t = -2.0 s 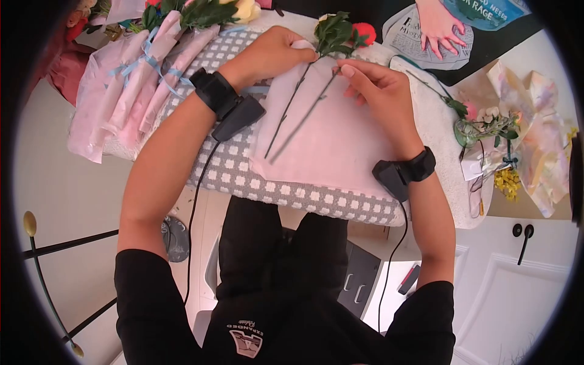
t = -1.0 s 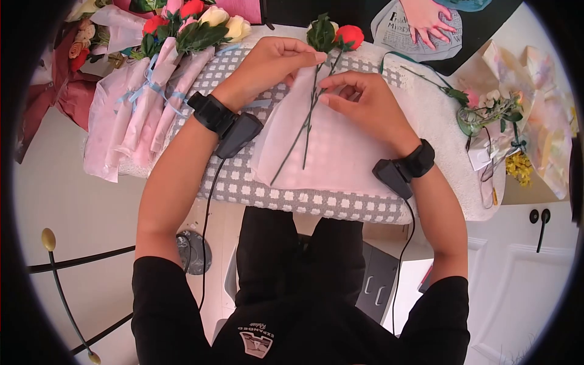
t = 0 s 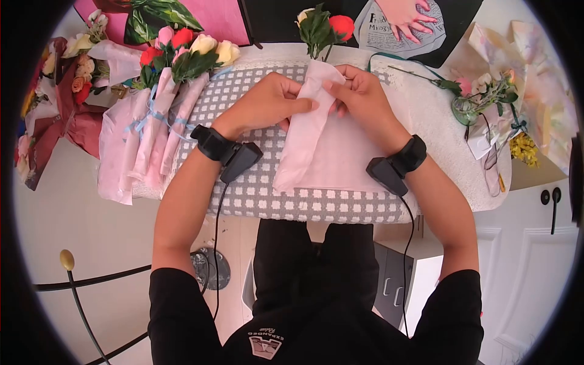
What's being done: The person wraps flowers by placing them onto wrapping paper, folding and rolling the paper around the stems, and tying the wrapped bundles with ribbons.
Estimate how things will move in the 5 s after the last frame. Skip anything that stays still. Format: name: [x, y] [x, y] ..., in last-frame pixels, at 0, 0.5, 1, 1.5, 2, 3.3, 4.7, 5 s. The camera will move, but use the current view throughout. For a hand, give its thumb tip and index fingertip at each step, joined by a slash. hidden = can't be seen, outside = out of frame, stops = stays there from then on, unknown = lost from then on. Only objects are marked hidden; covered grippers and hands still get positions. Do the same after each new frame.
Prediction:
pink wrapping paper: [321, 137] [338, 92] [337, 77] [248, 90] [291, 40] [283, 62] [304, 61] [309, 40]
bunch of red and cream roses: [321, 35] [289, 10] [330, 20] [378, 39] [406, 36] [411, 37] [420, 36] [441, 46]
left hand: [317, 106]/[311, 111] [291, 61]/[302, 62] [280, 53]/[289, 52] [300, 65]/[330, 79] [305, 71]/[334, 93] [298, 79]/[313, 87] [311, 80]/[327, 101] [291, 61]/[302, 68]
right hand: [326, 85]/[320, 79] [377, 48]/[383, 42] [408, 35]/[370, 35] [330, 72]/[340, 99] [367, 47]/[363, 65] [375, 42]/[370, 68] [376, 42]/[363, 61] [391, 39]/[380, 58]

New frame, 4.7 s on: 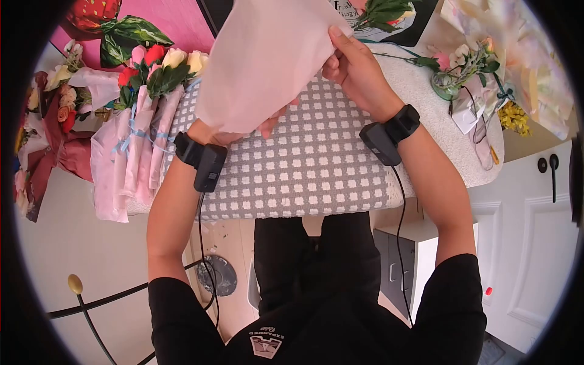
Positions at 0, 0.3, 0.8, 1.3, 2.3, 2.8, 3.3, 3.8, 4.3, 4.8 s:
pink wrapping paper: [265, 59] [269, 38] [277, 26] [300, 58] [279, 50] [308, 34] [305, 50] [295, 84] [300, 77] [292, 82]
bunch of red and cream roses: [379, 14] [405, 21] [399, 19] [400, 26] [389, 22] [396, 22] [383, 21] outside outside [366, 14]
left hand: [270, 77]/[292, 94] [254, 61]/[267, 66] [285, 71]/[280, 47] [288, 89]/[286, 68] [239, 47]/[250, 48] [296, 85]/[300, 58] [287, 86]/[288, 73] [251, 54]/[270, 48] [260, 64]/[265, 59] [278, 86]/[292, 79]
right hand: [336, 28]/[326, 49] [352, 22]/[344, 43] [342, 29]/[327, 52] [334, 34]/[322, 63] [344, 27]/[343, 62] [349, 28]/[337, 64] [327, 31]/[311, 68] [333, 40]/[318, 35] [329, 42]/[327, 50] [314, 48]/[303, 64]

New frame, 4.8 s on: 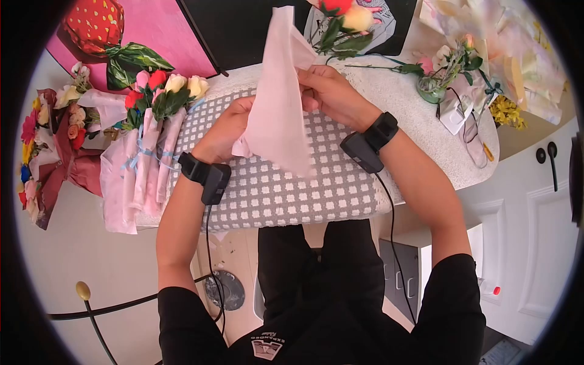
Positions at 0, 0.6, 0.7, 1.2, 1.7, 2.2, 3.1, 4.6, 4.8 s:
pink wrapping paper: [278, 102] [296, 86] [296, 80] [295, 53] [292, 58] [283, 64] [293, 102] [288, 82] [285, 100]
bunch of red and cream roses: [339, 31] [369, 44] [369, 48] [386, 56] [386, 59] [379, 57] [333, 7] [356, 21] [357, 29]
left hand: [266, 106]/[279, 99] [266, 102]/[279, 102] [262, 96]/[274, 92] [260, 87]/[265, 96] [244, 81]/[252, 88] [270, 98]/[265, 76] [261, 93]/[275, 100] [273, 105]/[288, 111] [274, 105]/[285, 103]
right hand: [294, 69]/[287, 85] [317, 50]/[315, 68] [321, 49]/[320, 67] [338, 46]/[333, 63] [345, 45]/[329, 57] [334, 51]/[320, 71] [317, 49]/[311, 57] [318, 44]/[309, 63] [315, 48]/[309, 67]

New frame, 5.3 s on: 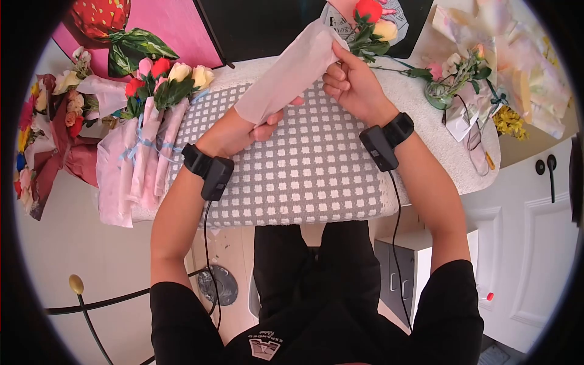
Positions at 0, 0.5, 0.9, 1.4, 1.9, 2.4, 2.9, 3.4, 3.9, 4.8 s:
pink wrapping paper: [287, 75] [294, 87] [292, 89] [292, 87] [287, 96] [282, 95] [292, 102] [293, 102] [294, 90] [295, 95]
bunch of red and cream roses: [368, 35] [376, 34] [383, 39] [358, 29] [353, 22] [352, 24] [363, 25] [355, 32] [369, 32] [358, 39]
left hand: [281, 97]/[299, 101] [286, 106]/[308, 121] [293, 114]/[305, 120] [286, 108]/[295, 100] [282, 101]/[300, 111] [275, 93]/[296, 110] [290, 95]/[299, 110] [293, 101]/[306, 109] [278, 97]/[297, 108] [291, 101]/[296, 104]
right hand: [337, 43]/[331, 58] [341, 38]/[332, 74] [331, 46]/[326, 69] [326, 49]/[327, 72] [331, 43]/[326, 67] [328, 44]/[322, 69] [327, 45]/[311, 64] [323, 53]/[307, 69] [329, 44]/[317, 63] [320, 56]/[302, 69]

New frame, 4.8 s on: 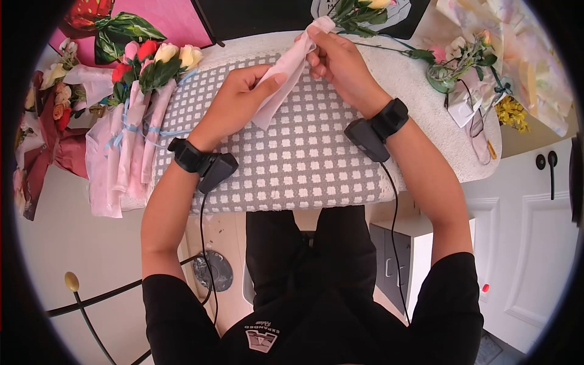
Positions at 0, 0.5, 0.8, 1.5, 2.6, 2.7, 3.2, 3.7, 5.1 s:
pink wrapping paper: [287, 71] [277, 80] [267, 57] [266, 55] [274, 52] [281, 55] [281, 62] [284, 67] [276, 80]
bunch of red and cream roses: [358, 13] [345, 13] hidden hidden outside outside [346, 9] [364, 16] [362, 25]
dark green ribbon: [387, 36] [387, 36] [387, 36] [335, 40] [376, 50] [307, 81] [304, 91] [293, 92] [291, 92]
left hand: [283, 77]/[288, 81] [273, 65]/[299, 92] [263, 57]/[276, 78] [260, 53]/[274, 75] [261, 57]/[277, 80] [265, 60]/[281, 85] [268, 59]/[285, 89] [271, 63]/[278, 87] [265, 62]/[277, 75]
right hand: [315, 29]/[295, 44] [304, 35]/[286, 53] [334, 21]/[325, 26] [344, 49]/[335, 47] [288, 64]/[278, 68] [278, 66]/[272, 78] [284, 60]/[279, 70] [282, 60]/[277, 70] [287, 52]/[281, 47]

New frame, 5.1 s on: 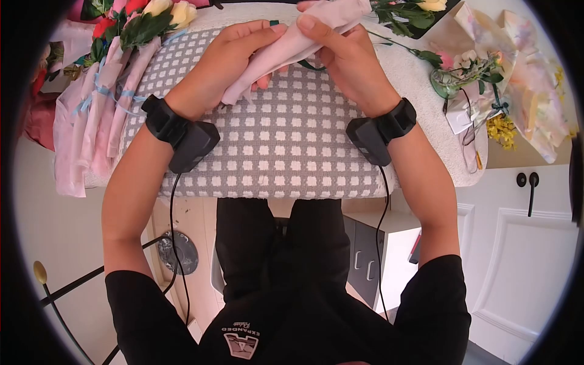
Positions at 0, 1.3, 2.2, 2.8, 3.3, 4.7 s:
pink wrapping paper: [287, 47] [288, 54] [283, 73] [290, 85] [266, 97] [262, 104]
bunch of red and cream roses: [401, 13] [384, 6] [364, 5] [336, 4] [322, 9] [320, 10]
dark green ribbon: [307, 64] [274, 26] [284, 23] [288, 29] [285, 31] [279, 51]
left hand: [278, 26]/[287, 44] [255, 8]/[273, 15] [291, 38]/[296, 38] [295, 42]/[300, 44] [289, 40]/[295, 46] [280, 35]/[289, 45]
right hand: [314, 19]/[302, 13] [307, 20]/[303, 31] [295, 39]/[298, 48] [289, 54]/[318, 53] [295, 52]/[294, 64] [296, 59]/[297, 57]

